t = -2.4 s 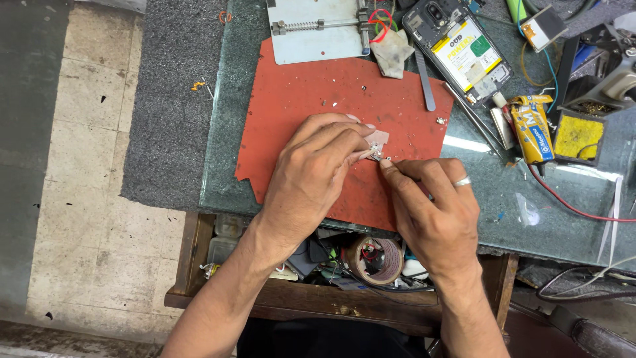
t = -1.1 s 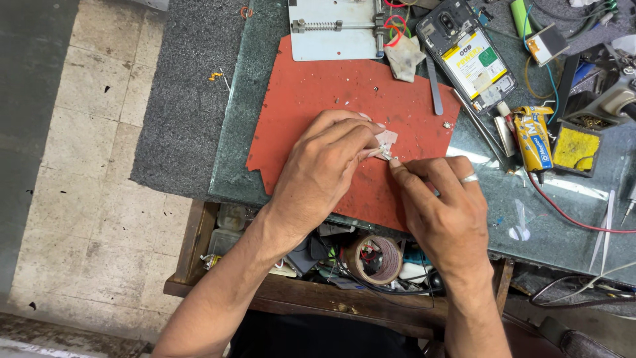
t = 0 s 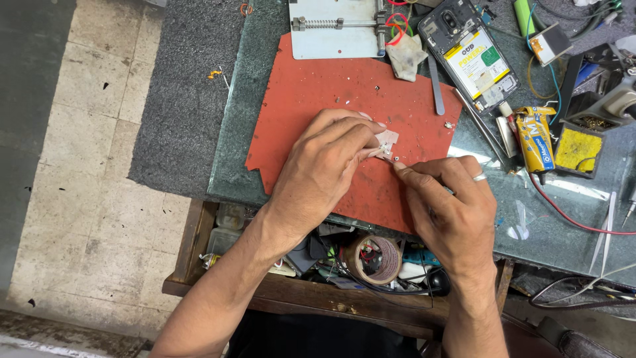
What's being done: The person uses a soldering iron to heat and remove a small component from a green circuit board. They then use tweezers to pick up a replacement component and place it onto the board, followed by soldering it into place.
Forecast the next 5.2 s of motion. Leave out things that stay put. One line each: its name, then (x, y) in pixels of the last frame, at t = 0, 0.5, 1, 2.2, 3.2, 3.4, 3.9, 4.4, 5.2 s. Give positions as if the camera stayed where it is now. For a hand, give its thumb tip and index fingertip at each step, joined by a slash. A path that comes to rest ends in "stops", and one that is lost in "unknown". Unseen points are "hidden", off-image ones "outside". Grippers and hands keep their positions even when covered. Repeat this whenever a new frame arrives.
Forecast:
right hand: (409, 181)/(401, 168) (403, 181)/(396, 165) (404, 178)/(396, 162) (405, 175)/(398, 158) (407, 168)/(405, 160) (409, 167)/(405, 160) (417, 167)/(408, 157) (423, 170)/(407, 157) (420, 166)/(408, 155)

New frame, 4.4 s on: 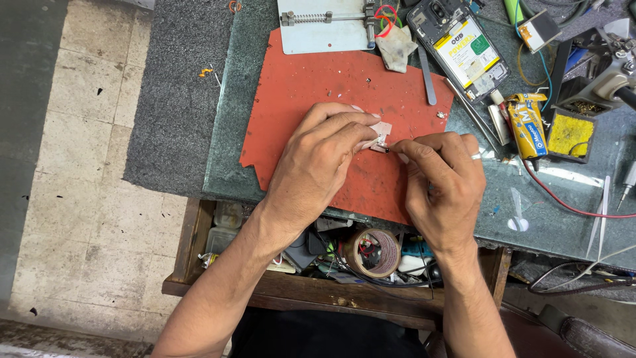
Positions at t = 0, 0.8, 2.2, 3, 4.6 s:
small green and brown circuit board: (379, 135) (379, 136) (379, 135) (381, 133) (565, 264)
left hand: (364, 144)/(373, 134) (364, 146)/(375, 133) (364, 146)/(375, 132) (366, 145)/(381, 126) (549, 257)/(577, 253)

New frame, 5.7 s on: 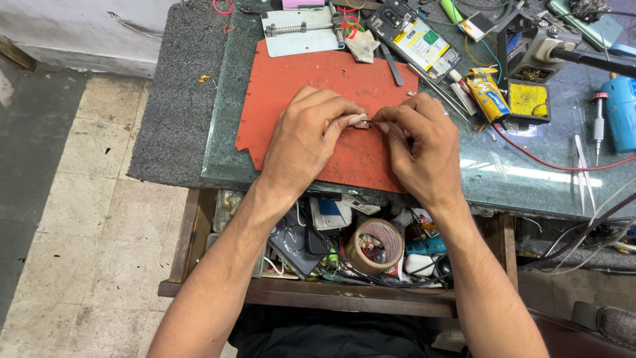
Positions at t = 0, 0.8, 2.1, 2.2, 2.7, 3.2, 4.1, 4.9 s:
small green and brown circuit board: (360, 121) (361, 116) (369, 117) (368, 116) (369, 112) stops
scalpel blade: (370, 121) (376, 112) (400, 100) (400, 100) (404, 110) stops
left hand: (352, 118)/(358, 112) (358, 121)/(361, 113) (367, 126)/(364, 117) (366, 126)/(363, 117) (367, 126)/(370, 118) (365, 124)/(365, 117) (368, 121)/(370, 116) (370, 121)/(371, 116)
right hand: (388, 126)/(379, 119) (395, 118)/(392, 107) (412, 108)/(412, 103) (412, 108)/(412, 103) (454, 102)/(453, 88) outside outside outside

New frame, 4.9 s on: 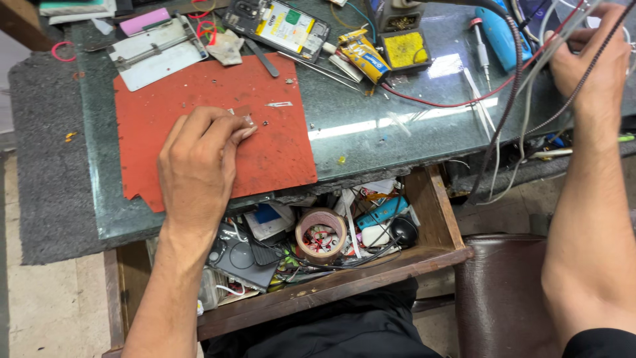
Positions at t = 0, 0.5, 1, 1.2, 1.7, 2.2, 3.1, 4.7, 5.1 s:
small green and brown circuit board: (242, 119) (247, 124) (250, 119) (249, 119) (244, 122) (236, 120) (234, 126) (263, 152) (254, 136)
black smartphone with lit screen: (553, 24) (574, 88) (590, 136) (595, 152) (482, 105) (452, 85) stops
left hand: (246, 129)/(243, 124) (248, 135)/(243, 128) (249, 144)/(252, 132) (249, 144)/(252, 130) (244, 147)/(247, 132) (230, 134)/(222, 128) (231, 144)/(229, 112) (251, 159)/(257, 136) (267, 168)/(253, 120)

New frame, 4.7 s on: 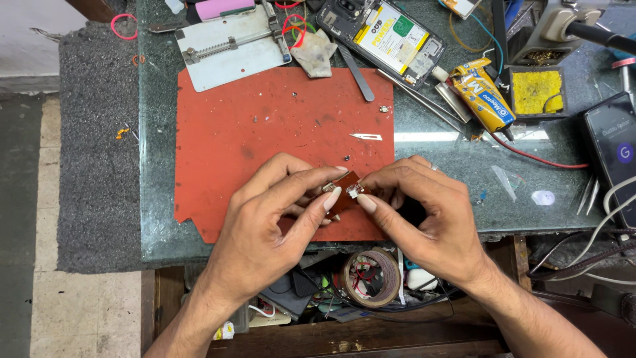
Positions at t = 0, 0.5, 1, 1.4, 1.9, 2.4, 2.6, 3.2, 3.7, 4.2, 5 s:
small green and brown circuit board: (342, 193) (339, 178) (317, 184) (318, 184) (321, 200) (311, 195) (299, 186) (300, 186) (310, 178) (312, 178) (319, 179)
black soldering iron: hidden hidden hidden hidden (489, 191) (491, 211) (481, 213) (478, 230) (441, 256) (441, 253) (434, 262)
left hand: (328, 200)/(339, 171) (344, 212)/(341, 157) (332, 220)/(319, 151) (334, 212)/(317, 146) (302, 216)/(336, 167) (328, 225)/(326, 170) (328, 208)/(310, 150) (296, 211)/(308, 165) (304, 209)/(309, 168) (307, 205)/(310, 169) (294, 192)/(311, 178)
right hand: (368, 202)/(367, 186) (473, 152)/(512, 145) (627, 54)/(612, 42) unknown

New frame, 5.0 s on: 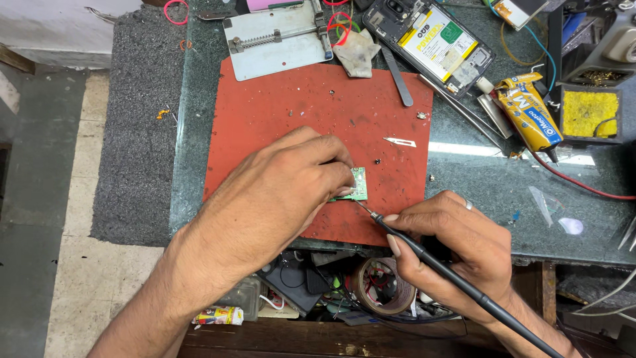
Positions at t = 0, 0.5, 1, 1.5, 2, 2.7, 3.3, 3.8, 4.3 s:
black soldering iron: (465, 286) (460, 283) (462, 279) (464, 275) (468, 268) (469, 265) stops
left hand: (326, 195)/(345, 182) (326, 196)/(341, 183) (325, 195)/(338, 185) (319, 195)/(329, 191) (318, 198)/(329, 196) (323, 197)/(331, 192) (324, 200)/(331, 193) (340, 203)/(334, 194) (328, 199)/(331, 190)

